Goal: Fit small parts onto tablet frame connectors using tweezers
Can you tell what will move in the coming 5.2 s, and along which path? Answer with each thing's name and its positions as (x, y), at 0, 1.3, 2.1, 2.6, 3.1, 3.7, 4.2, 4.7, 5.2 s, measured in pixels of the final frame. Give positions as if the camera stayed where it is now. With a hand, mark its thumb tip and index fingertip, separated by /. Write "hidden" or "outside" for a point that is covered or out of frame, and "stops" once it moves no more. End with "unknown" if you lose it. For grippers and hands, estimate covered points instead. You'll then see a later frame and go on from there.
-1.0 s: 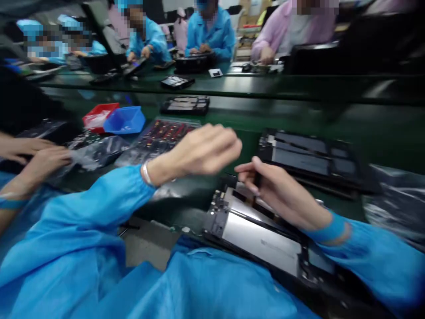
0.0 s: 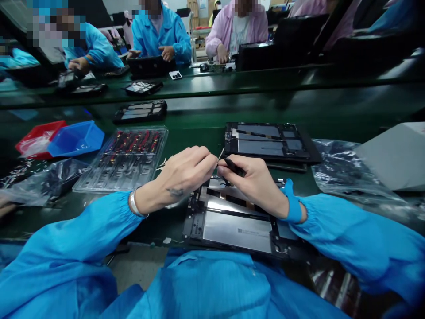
black tweezers: (234, 167) (248, 150) (252, 160) (250, 168) (248, 176) (257, 167) (262, 168) (288, 186) (283, 188)
thin black flex cable: (220, 156) (226, 152) (227, 158) (222, 178) (218, 196) (223, 176) (241, 184) (252, 189) (251, 186)
left hand: (214, 164)/(212, 166) (226, 171)/(221, 165) (218, 155)/(216, 162) (140, 249)/(145, 246) (163, 239)/(168, 228) (221, 173)/(214, 177) (209, 179)/(211, 176) (216, 174)/(219, 172) (227, 187)/(233, 184)
right hand: (218, 168)/(220, 176) (228, 154)/(228, 158) (228, 165)/(227, 170) unknown

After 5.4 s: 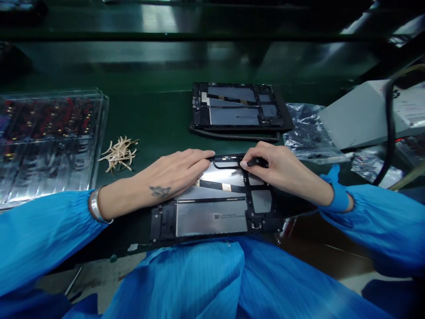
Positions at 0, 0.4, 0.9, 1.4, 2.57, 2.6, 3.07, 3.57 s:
black tweezers: (258, 162) (257, 162) (258, 161) (254, 163) hidden hidden (225, 225) (390, 232)
black tablet frame with silver panel: (214, 197) (214, 197) (214, 197) (214, 197) (212, 200) (213, 199) (209, 197) (423, 112)
left hand: (196, 173)/(205, 170) (195, 174)/(205, 173) (200, 173)/(214, 166) (199, 172)/(215, 167) (218, 156)/(217, 157) (219, 155)/(215, 159) (221, 154)/(219, 150) (229, 120)/(218, 127)
right hand: (245, 164)/(242, 167) (245, 165)/(242, 167) (243, 162)/(246, 167) (245, 165)/(245, 167) (284, 309)/(202, 243) (271, 317)/(196, 246) (208, 246)/(189, 237) (341, 176)/(362, 152)

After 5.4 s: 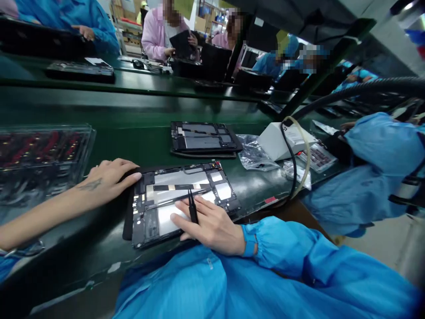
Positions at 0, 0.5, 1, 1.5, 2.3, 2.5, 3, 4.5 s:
black tweezers: (193, 207) (245, 193) (296, 169) (283, 165) (282, 165) (281, 164) (282, 166) (313, 173)
black tablet frame with silver panel: (183, 200) (171, 140) (73, 105) stops
black tablet frame with silver panel: (203, 136) (203, 136) (203, 136) (195, 159) (183, 191) (187, 190) (191, 196) (191, 196)
black foam pad: (174, 204) (166, 143) hidden hidden hidden hidden hidden hidden
black foam pad: (207, 144) (207, 144) (207, 144) (202, 162) (193, 196) (196, 195) (201, 201) (201, 201)
left hand: (140, 172)/(139, 170) (130, 119)/(110, 98) unknown
right hand: (182, 233)/(175, 217) (246, 212)/(236, 170) (287, 165)/(285, 162) (275, 162)/(272, 162) (275, 163)/(271, 163) (274, 162)/(270, 162) (274, 164)/(271, 164) (305, 168)/(297, 167)

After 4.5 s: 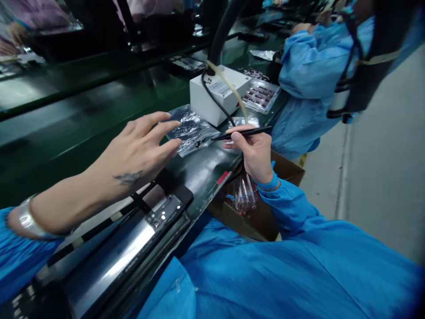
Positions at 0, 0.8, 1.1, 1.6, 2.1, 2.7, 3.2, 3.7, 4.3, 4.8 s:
black tweezers: (243, 133) (341, 132) (271, 145) (72, 183) (86, 188) (81, 192) (88, 188) (89, 199) (91, 198) (93, 188)
left hand: (174, 151)/(181, 147) (307, 144)/(300, 136) (112, 168)/(118, 153) (90, 219)/(105, 206) (90, 220)/(104, 207) (87, 220)/(101, 207) (76, 224)/(95, 208) stops
right hand: (232, 133)/(228, 133) (360, 137)/(354, 143) unknown

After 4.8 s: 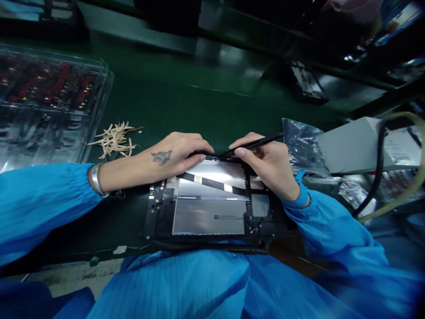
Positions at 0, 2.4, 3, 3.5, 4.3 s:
black tweezers: (251, 145) (235, 141) (231, 134) (220, 152) (220, 146)
thin black flex cable: hidden hidden (210, 116) (205, 134) (199, 149)
left hand: (207, 155)/(214, 153) (2, 24)/(38, 31) (208, 184)/(216, 177) (196, 149)/(187, 150) (205, 128)/(205, 134)
right hand: (234, 148)/(230, 150) (212, 139)/(200, 149) (206, 144)/(201, 152) (202, 154)/(205, 169) (198, 152)/(190, 160)

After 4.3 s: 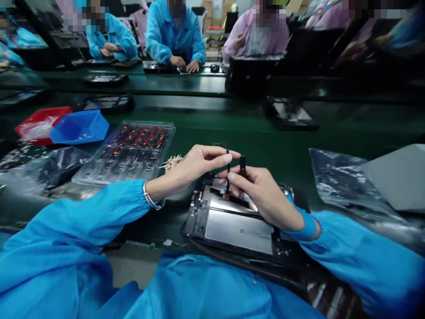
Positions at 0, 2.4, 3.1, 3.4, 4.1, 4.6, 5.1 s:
black tweezers: (242, 168) hidden (263, 175) (276, 170) (284, 189) stops
thin black flex cable: (228, 170) hidden (234, 149) (242, 164) (255, 191) stops
left hand: (231, 156)/(232, 161) (159, 241)/(165, 233) (242, 160)/(236, 167) (227, 169)/(229, 166) (230, 184)/(232, 181) (233, 193)/(236, 190) (234, 193)/(237, 190)

